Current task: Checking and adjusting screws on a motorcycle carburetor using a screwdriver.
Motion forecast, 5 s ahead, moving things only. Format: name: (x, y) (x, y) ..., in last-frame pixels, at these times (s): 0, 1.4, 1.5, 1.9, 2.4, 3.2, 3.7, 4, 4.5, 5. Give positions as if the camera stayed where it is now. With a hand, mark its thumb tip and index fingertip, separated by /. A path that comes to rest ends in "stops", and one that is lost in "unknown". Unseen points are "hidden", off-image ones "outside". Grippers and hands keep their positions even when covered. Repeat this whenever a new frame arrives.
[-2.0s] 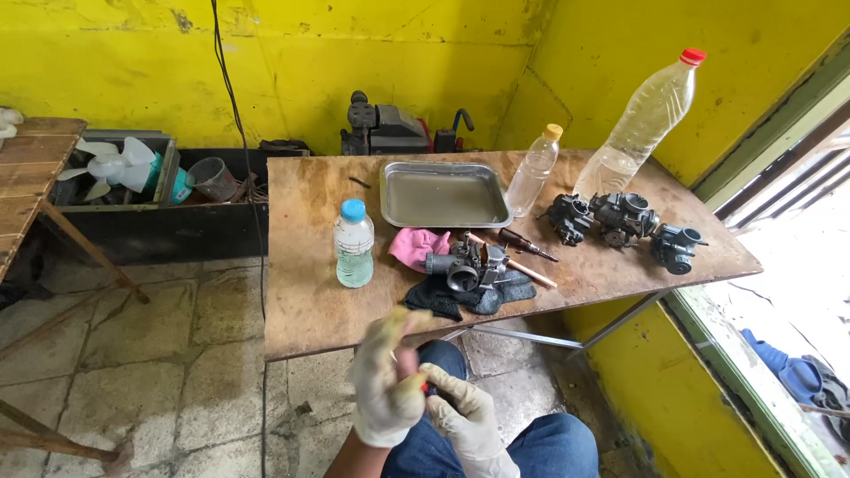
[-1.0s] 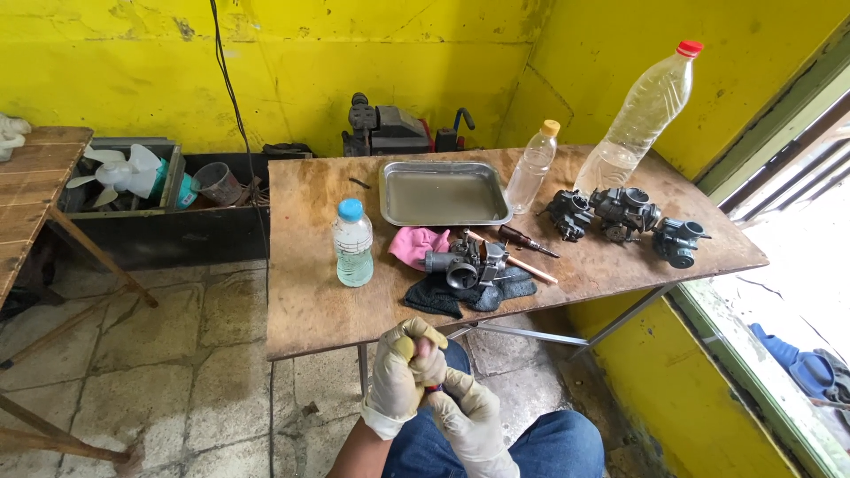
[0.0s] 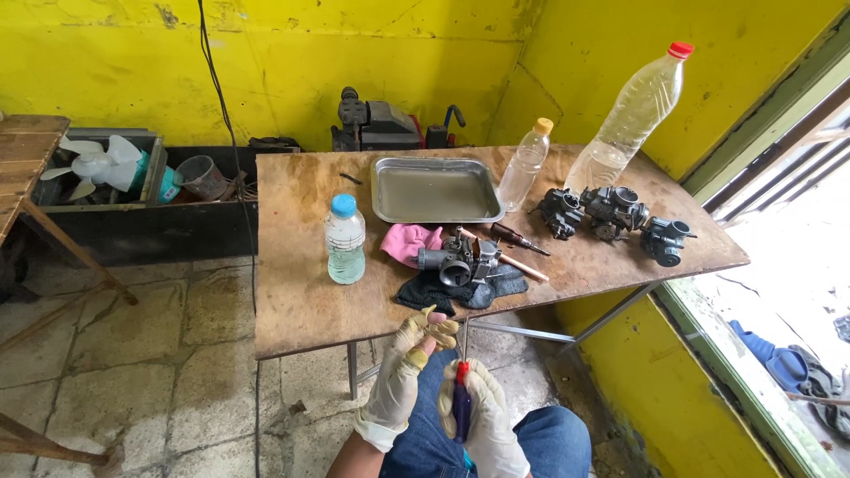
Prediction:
screwdriver with blue and red handle: (462, 376) (534, 285) (533, 285) (529, 284) (530, 278) (533, 278) (536, 274) (536, 269) (532, 272) (532, 276)
left hand: (431, 340)/(445, 319) (488, 281)/(459, 237) (481, 279)/(459, 238) (473, 280)/(460, 241) stops
right hand: (467, 371)/(446, 373) (535, 299)/(537, 277) (533, 296)/(536, 275) (531, 298)/(532, 279) (533, 292)/(532, 272) (546, 294)/(537, 267) (561, 277)/(570, 270) (577, 272)/(592, 256) (581, 269)/(592, 252) (578, 274)/(583, 264)

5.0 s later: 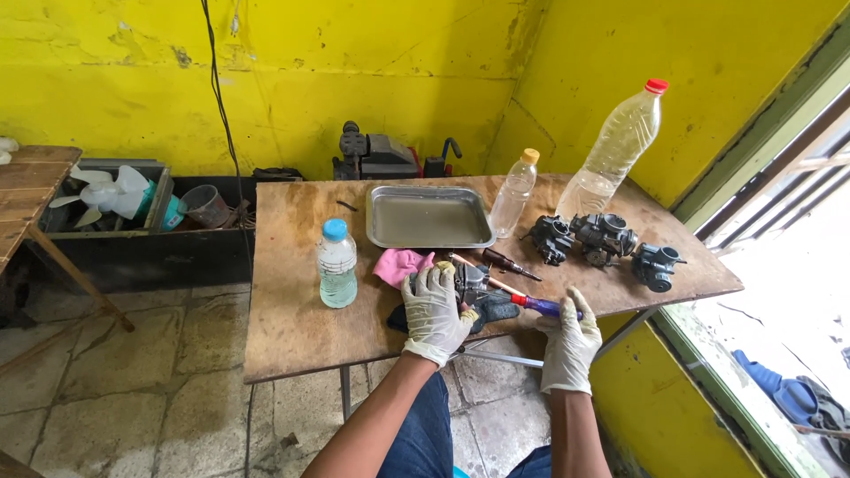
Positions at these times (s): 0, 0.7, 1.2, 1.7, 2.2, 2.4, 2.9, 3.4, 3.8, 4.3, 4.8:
right hand: (567, 299)/(572, 290) (562, 293)/(579, 280) (563, 289)/(585, 274) (571, 287)/(594, 274) (573, 297)/(584, 280) (571, 293)/(591, 280) (563, 286)/(587, 271) (569, 286)/(586, 280) stops

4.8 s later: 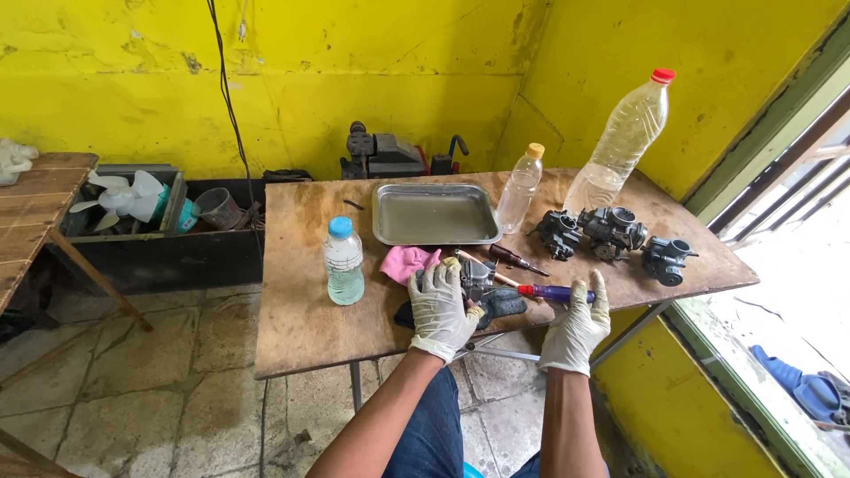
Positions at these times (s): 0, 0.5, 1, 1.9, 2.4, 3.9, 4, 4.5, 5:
screwdriver with blue and red handle: (530, 289) (529, 287) (530, 287) (522, 311) (518, 317) (548, 302) (551, 294) (537, 283) (536, 281)
right hand: (577, 279)/(597, 271) (572, 282)/(601, 270) (575, 280)/(598, 274) (548, 337)/(557, 317) (547, 334)/(537, 327) (560, 324)/(568, 319) (559, 315)/(566, 306) (548, 303)/(555, 285) (541, 303)/(548, 281)

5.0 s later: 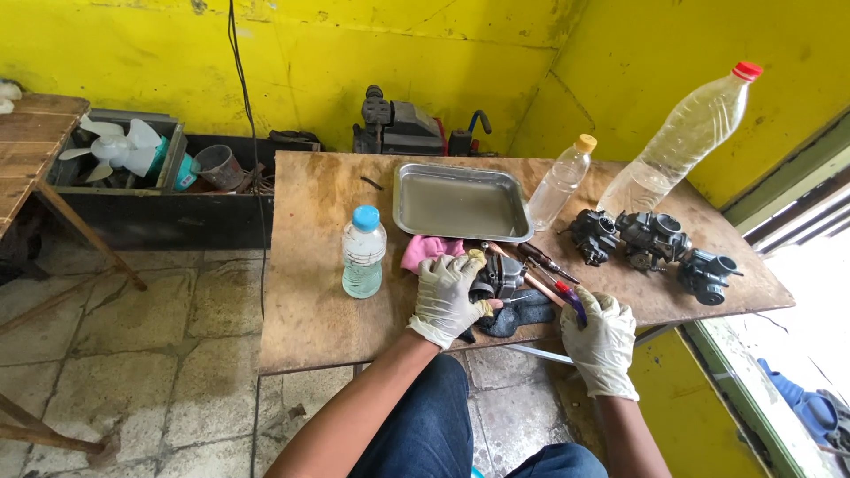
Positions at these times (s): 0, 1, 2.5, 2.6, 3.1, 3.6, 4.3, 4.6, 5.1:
right hand: (568, 312)/(579, 289) (579, 316)/(577, 295) (606, 309)/(612, 286) (613, 304)/(625, 282) (625, 305)/(621, 287) (618, 304)/(622, 292) (620, 306)/(631, 292) (615, 303)/(629, 290) (611, 307)/(626, 291)

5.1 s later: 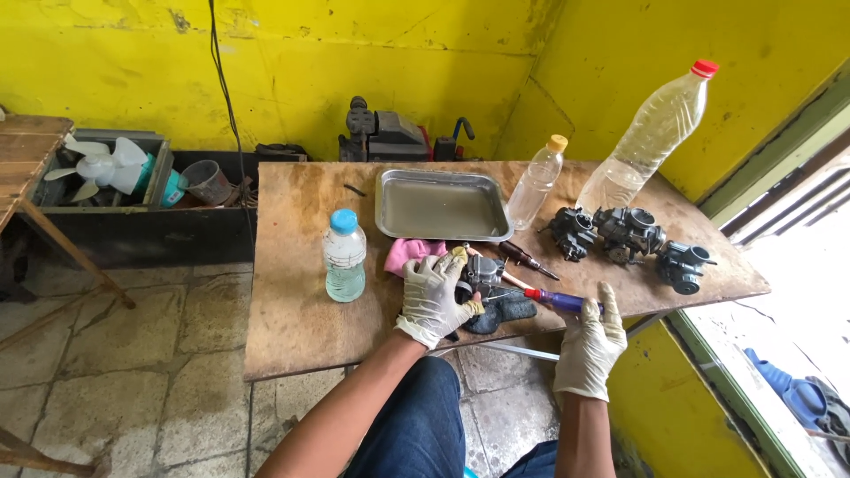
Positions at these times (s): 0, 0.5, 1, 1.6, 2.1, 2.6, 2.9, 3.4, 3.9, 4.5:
right hand: (588, 299)/(602, 283) (589, 298)/(612, 279) (593, 299)/(610, 276) (591, 292)/(609, 279) (592, 287)/(606, 275) (587, 287)/(610, 273) (593, 289)/(607, 275) (584, 286)/(602, 274) (589, 290)/(621, 274) (582, 288)/(618, 270)

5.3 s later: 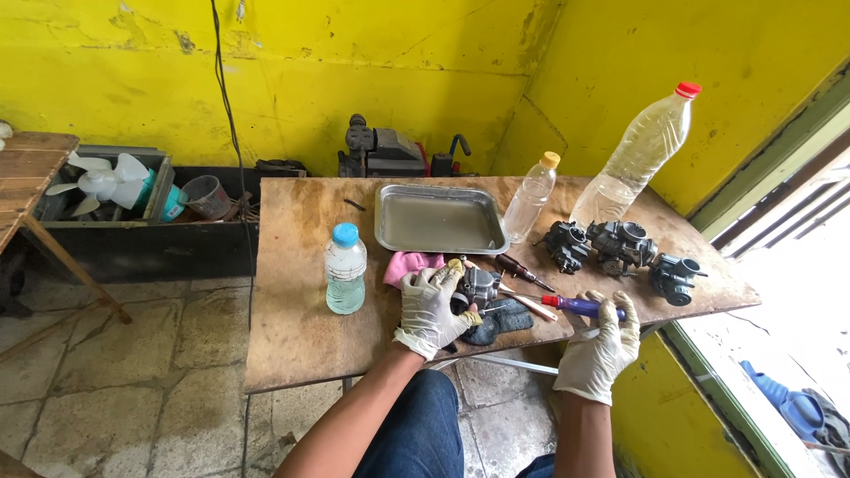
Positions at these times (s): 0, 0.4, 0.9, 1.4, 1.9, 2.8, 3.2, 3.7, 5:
screwdriver with blue and red handle: (554, 301) (557, 304) (536, 340) (493, 354) (506, 354) (504, 363) (501, 350) (503, 257) (511, 254)
silver and black carburetor: (473, 285) (472, 286) (461, 279) (455, 272) (454, 270) (446, 277) (447, 280) (451, 280) (455, 283)
left hand: (474, 307)/(463, 264) (472, 306)/(458, 269) (465, 293)/(450, 263) (456, 278)/(441, 250) (441, 270)/(435, 253) (428, 257)/(432, 247) (436, 259)/(441, 257) (442, 261)/(443, 259) (443, 251)/(447, 260)
right hand: (606, 301)/(622, 297) (609, 310)/(623, 304) (558, 294)/(582, 284) (471, 281)/(480, 259) (458, 280)/(474, 248) (472, 294)/(477, 262) (494, 287)/(496, 274) (546, 211)/(550, 190) (551, 203)/(559, 186)

